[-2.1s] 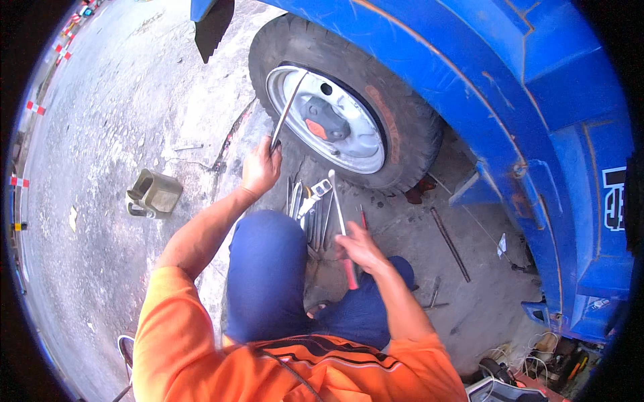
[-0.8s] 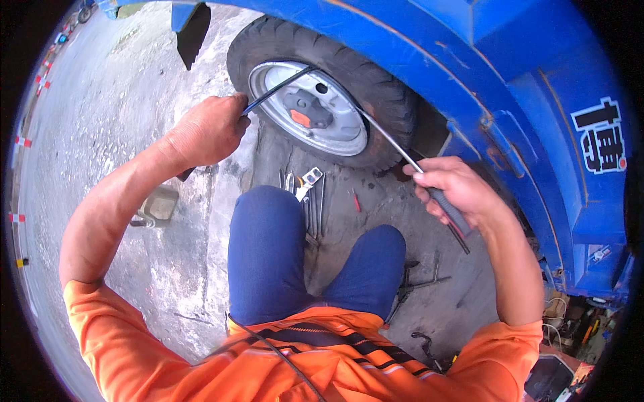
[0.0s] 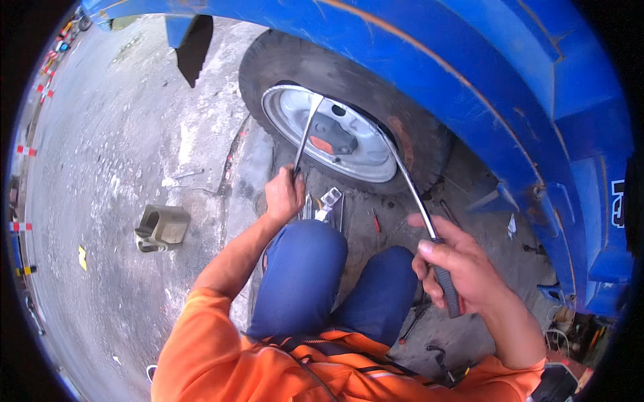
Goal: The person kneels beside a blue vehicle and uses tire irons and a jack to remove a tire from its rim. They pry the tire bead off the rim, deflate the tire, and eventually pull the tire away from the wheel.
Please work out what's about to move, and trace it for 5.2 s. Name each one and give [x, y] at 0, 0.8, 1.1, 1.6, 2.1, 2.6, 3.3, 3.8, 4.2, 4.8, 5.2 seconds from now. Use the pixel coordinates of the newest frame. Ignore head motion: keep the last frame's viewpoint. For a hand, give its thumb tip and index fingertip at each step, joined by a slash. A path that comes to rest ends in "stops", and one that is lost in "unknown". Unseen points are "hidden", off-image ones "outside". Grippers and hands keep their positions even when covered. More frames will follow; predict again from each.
tire iron with red and black handle: [304, 141] [314, 140] [300, 152] [290, 146] [281, 133] [292, 140] [319, 135] [327, 142] [318, 142] [264, 141] [256, 163]
tire iron with red and black handle: [421, 206] [416, 221] [439, 211] [442, 208] [440, 205] [395, 219] [402, 200] [368, 208] [349, 197] [301, 138] [271, 164]
left hand: [298, 175]/[292, 168] [300, 174]/[292, 171] [282, 192]/[270, 188] [270, 177]/[255, 173] [265, 161]/[249, 161] [271, 172]/[261, 168] [310, 169]/[302, 168] [317, 175]/[309, 170] [304, 181]/[296, 177] [261, 180]/[256, 170] [283, 185]/[262, 178]
right hand: [419, 247]/[410, 229] [408, 271]/[410, 239] [444, 263]/[440, 235] [456, 261]/[449, 231] [441, 245]/[438, 222] [371, 260]/[380, 222] [386, 266]/[403, 263] [323, 259]/[339, 255] [298, 226]/[314, 223] [259, 192]/[278, 169] [272, 217]/[276, 172]

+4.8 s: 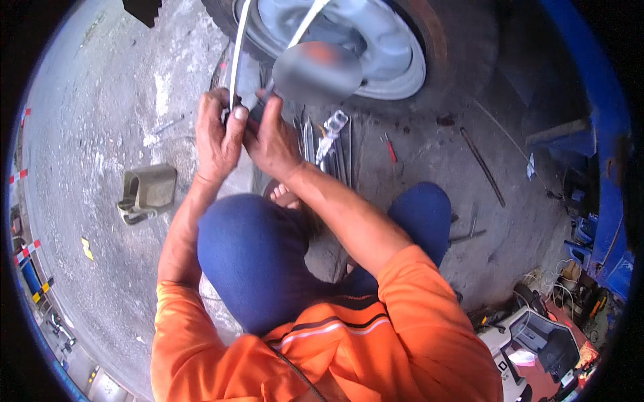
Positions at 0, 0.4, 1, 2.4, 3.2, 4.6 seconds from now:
tire iron with red and black handle: [236, 60] [231, 90] [274, 68] [230, 73] [240, 62] [226, 59]
tire iron with red and black handle: [287, 50] [251, 88] [302, 67] [257, 89] [267, 99] [255, 93]
flat steel tire lever: [320, 186] [320, 186] [306, 171] [488, 134] [473, 124] [498, 176]
left hand: [237, 108]/[231, 99] [269, 111]/[242, 108] [325, 85]/[286, 80] [254, 127]/[227, 98] [259, 128]/[227, 92] [247, 137]/[217, 100]
right hand: [240, 125]/[261, 93] [261, 155]/[260, 98] [315, 173]/[323, 169] [479, 144]/[479, 132] [477, 134]/[473, 112] [482, 166]/[463, 159]

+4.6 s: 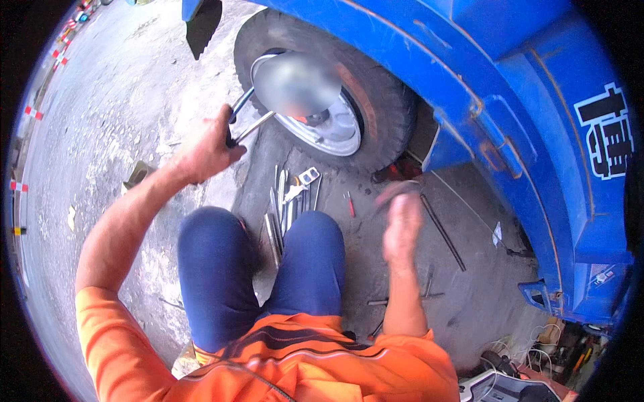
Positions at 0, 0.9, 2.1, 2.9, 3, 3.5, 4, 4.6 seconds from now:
tire iron with red and black handle: [241, 102] [241, 104] [297, 105] [276, 95] [283, 97] [297, 103] [278, 94] [270, 99]
tire iron with red and black handle: [252, 128] [256, 129] [324, 127] [302, 106] [312, 109] [330, 125] [293, 100] [282, 100]
flat steel tire lever: [395, 191] [376, 141] [351, 143] [331, 120] [341, 130] [334, 137] [340, 131] [366, 146]
left hand: [239, 153]/[229, 125] [242, 153]/[230, 125] [299, 131]/[292, 113] [297, 130]/[286, 118] [301, 128]/[295, 116] [300, 131]/[295, 115] [294, 126]/[287, 115] [288, 131]/[287, 132]
right hand: [400, 198]/[389, 197] [391, 161]/[391, 155] [345, 169]/[344, 177] [322, 139]/[325, 142] [333, 155]/[339, 164] [327, 132]/[326, 137] [329, 136]/[336, 144] [383, 170]/[396, 176]

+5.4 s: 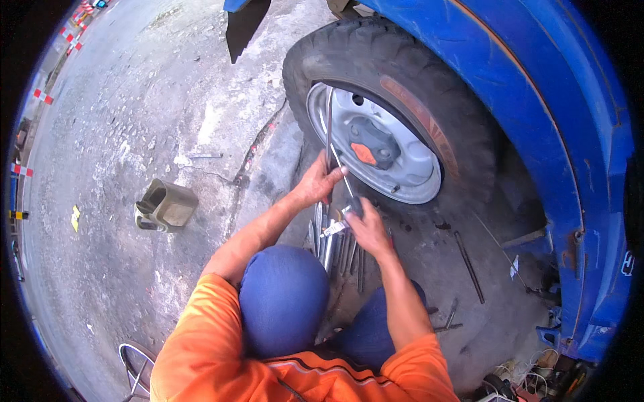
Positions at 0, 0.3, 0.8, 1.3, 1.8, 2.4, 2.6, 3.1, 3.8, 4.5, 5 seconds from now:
tire iron with red and black handle: [348, 189] [433, 248] [468, 241] [481, 228] [464, 254] [378, 204] [379, 199] [438, 268] [461, 245] [406, 253] [364, 210]
black tire on white rim: [382, 126] [382, 126] [392, 134] [389, 132] [388, 135] [389, 140] [385, 135] [393, 139] [398, 140] [411, 153] [395, 149]
left hand: [344, 170]/[335, 156] [333, 125]/[306, 99] [348, 21]/[338, 13] [352, 21]/[358, 16] [382, 18]/[387, 13] [394, 28]/[384, 17] [351, 14]/[349, 11] [314, 10]/[325, 11] [310, 14]/[320, 16] [297, 35]/[291, 18] [335, 122]/[335, 127]
right hand: [350, 215]/[357, 201] [438, 306]/[447, 285] [480, 300]/[478, 282] [504, 266]/[499, 256] [459, 298]/[453, 291] [336, 206]/[349, 209] [349, 208]/[364, 203] [432, 312]/[438, 302] [481, 271]/[473, 269] [387, 280]/[377, 282] [308, 206]/[307, 210]

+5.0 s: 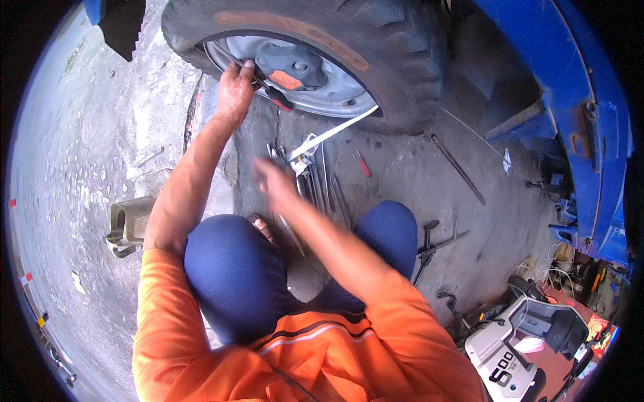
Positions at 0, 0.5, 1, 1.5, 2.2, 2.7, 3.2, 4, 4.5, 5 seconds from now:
tire iron with red and black handle: [258, 80] [222, 110] [208, 130] [293, 199] stops
tire iron with red and black handle: [317, 141] [360, 150] [401, 173] [359, 133] [441, 170] [467, 139] [368, 152] [344, 146] [362, 141] [186, 128]
black tire on white rim: [304, 58] [304, 58] [304, 58] [310, 40] [339, 44] [299, 51] [298, 52] [321, 41] [294, 50] [278, 41]
left hand: [250, 63]/[254, 68] [233, 110]/[236, 123] [223, 124]/[218, 121] [205, 35]/[174, 4] [320, 8]/outside [370, 0]/outside [347, 1]/outside outside outside outside
right hand: [255, 159]/[256, 164] [364, 185]/[377, 179] [417, 156]/[432, 125] [378, 155]/[392, 139] [461, 230]/[456, 209] [513, 190]/[495, 177] [334, 209]/[341, 201] [320, 187]/[328, 175] [345, 178]/[358, 162] [143, 180]/[149, 183]

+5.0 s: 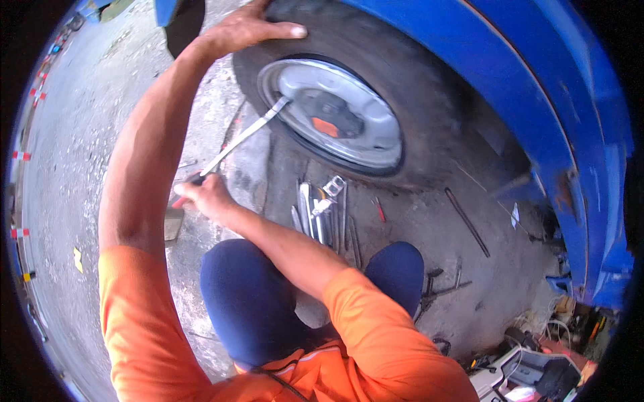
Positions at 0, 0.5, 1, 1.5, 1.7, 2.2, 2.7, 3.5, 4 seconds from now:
tire iron with red and black handle: [229, 149] [391, 197] [455, 211] [427, 220] [428, 223] [339, 174] [280, 183] [460, 219] [433, 217]
black tire on white rim: [340, 104] [339, 101] [348, 114] [341, 93] [350, 136] [353, 109] [347, 106] [339, 90] [327, 95]
left hand: [308, 33]/outside [302, 41]/outside [413, 104]/[431, 62] [433, 132]/[465, 95] [444, 129]/[467, 94] [411, 59]/[413, 25] [385, 53]/[401, 14] [439, 132]/[477, 112] [420, 133]/[466, 112]
right hand: [180, 186]/[185, 190] [412, 255]/[420, 232] [482, 265]/[478, 246] [427, 266]/[424, 245] [425, 262]/[422, 264] [282, 167]/[283, 172] [259, 274]/[239, 256] [480, 256]/[471, 239] [440, 252]/[430, 237]

